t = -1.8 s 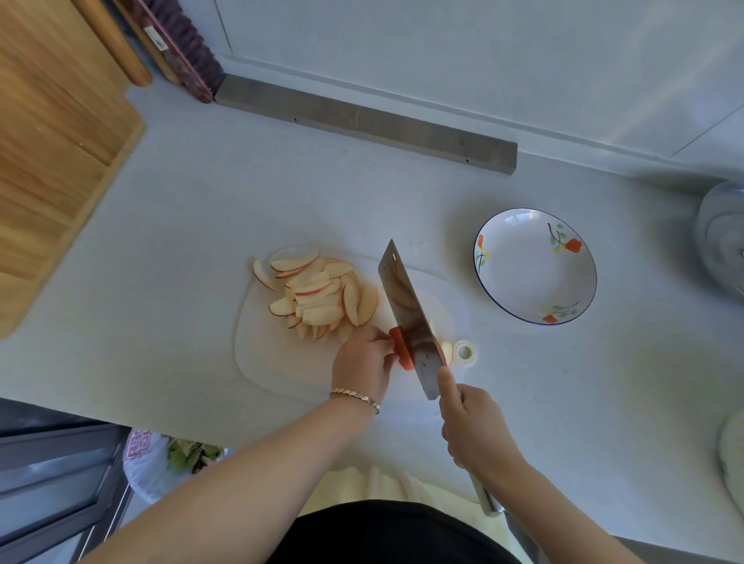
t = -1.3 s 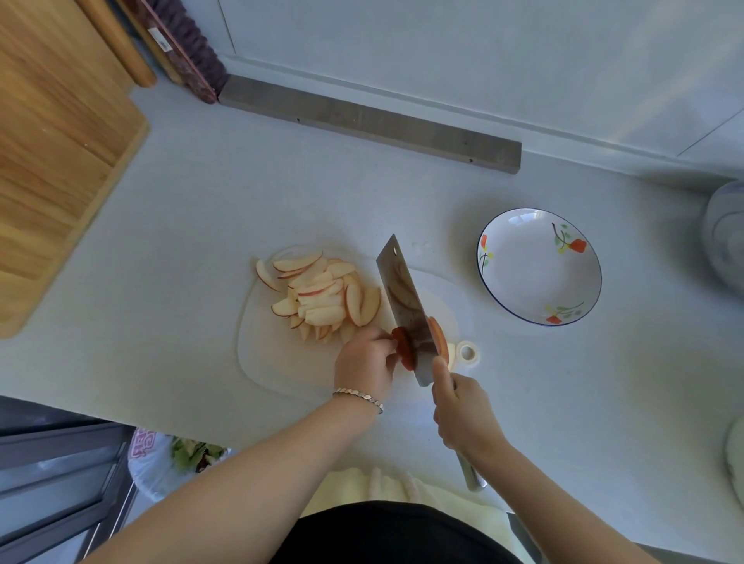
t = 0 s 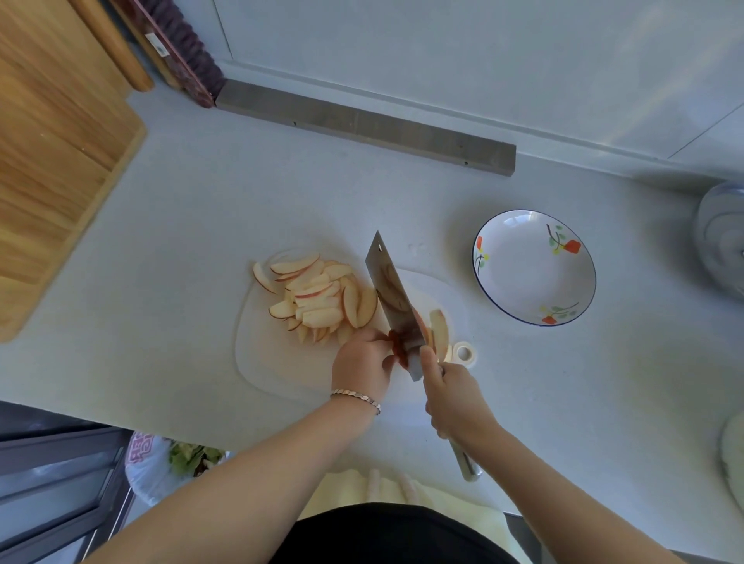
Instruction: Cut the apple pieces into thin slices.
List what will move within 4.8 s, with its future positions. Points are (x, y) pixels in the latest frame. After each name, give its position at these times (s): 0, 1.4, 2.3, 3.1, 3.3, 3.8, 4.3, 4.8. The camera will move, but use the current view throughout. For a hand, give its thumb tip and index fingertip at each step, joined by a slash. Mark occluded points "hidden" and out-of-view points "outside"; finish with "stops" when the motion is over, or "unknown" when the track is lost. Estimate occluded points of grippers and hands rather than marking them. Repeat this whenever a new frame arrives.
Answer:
steel cleaver: (403, 323) (400, 355) (456, 394) (448, 395) (448, 359) (490, 357) (502, 370) (449, 359)
red-skinned apple piece: (398, 348) (390, 374) (386, 328) hidden hidden hidden hidden hidden
larger bunch of apple slices: (335, 303) (335, 303) (335, 303) (335, 303) (335, 303) (360, 322) (362, 316) (357, 313)
left hand: (390, 347)/(394, 341) (401, 393)/(419, 335) (392, 317)/(397, 307) (335, 306)/(340, 308) (279, 320)/(291, 316) (337, 341)/(352, 325) (340, 338)/(353, 303) (349, 315)/(331, 264)
right hand: (422, 346)/(429, 393) (408, 384)/(436, 367) (513, 422)/(540, 432) (518, 425)/(538, 432) (486, 396)/(517, 411) (512, 390)/(497, 426) (518, 411)/(506, 438) (460, 397)/(450, 423)

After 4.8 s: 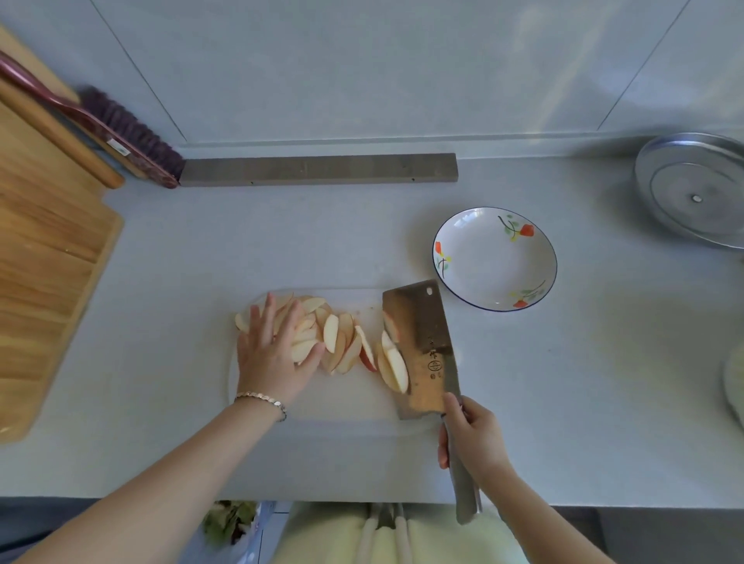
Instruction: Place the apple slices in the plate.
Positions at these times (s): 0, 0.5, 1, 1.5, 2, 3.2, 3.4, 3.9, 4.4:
steel cleaver: (428, 363) (362, 360) (392, 356) (524, 270) (539, 239) (442, 325) (405, 347) (329, 354) (328, 358)
larger bunch of apple slices: (331, 340) (317, 338) (348, 336) (489, 250) (489, 233) (469, 249) stops
smaller bunch of apple slices: (267, 320) (267, 320) (267, 320) (267, 320) (267, 320) (295, 330) (292, 332) (295, 318) (295, 318)
left hand: (322, 343)/(299, 300) (349, 356)/(337, 315) (382, 348)/(371, 315) (519, 257)/(497, 236) (540, 261)/(538, 234) (292, 305)/(276, 283) (293, 322)/(272, 302) (312, 340)/(298, 309) (320, 328)/(295, 292)
right hand: (446, 397)/(442, 425) (367, 397)/(366, 422) (397, 397)/(389, 419) (531, 304)/(516, 323) (545, 280)/(553, 304) (464, 358)/(458, 382) (426, 382)/(422, 407) (335, 393)/(331, 416) (335, 395)/(329, 420)

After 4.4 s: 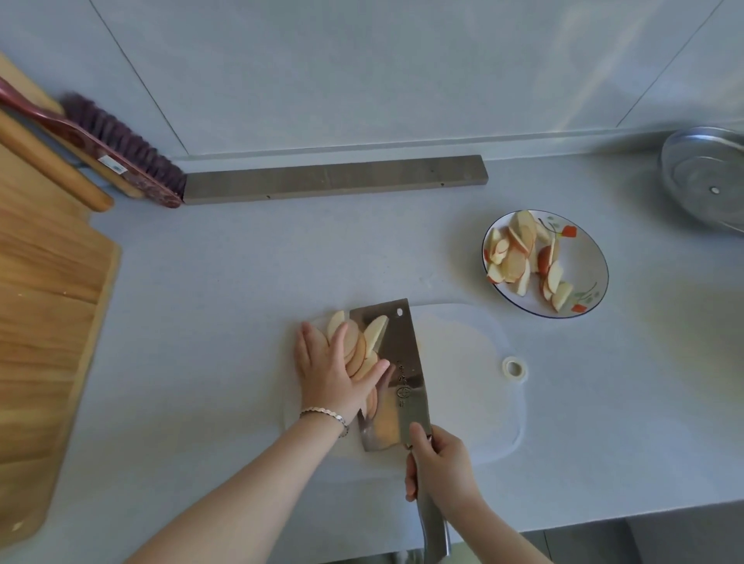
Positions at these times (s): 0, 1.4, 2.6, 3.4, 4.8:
steel cleaver: (398, 388) (615, 271) (668, 255) (658, 254) (687, 304)
larger bunch of apple slices: (527, 261) (527, 261) (527, 261) (574, 264) (593, 275)
smaller bunch of apple slices: (357, 348) (550, 250) (542, 244) stops
left hand: (383, 355)/(345, 317) (567, 246)/(556, 214) (650, 296)/(617, 269) (583, 276)/(548, 244) (567, 248)/(558, 251)
right hand: (413, 428)/(415, 458) (634, 303)/(637, 321) (687, 289)/(682, 315) (679, 287)/(670, 312) (703, 343)/(710, 373)

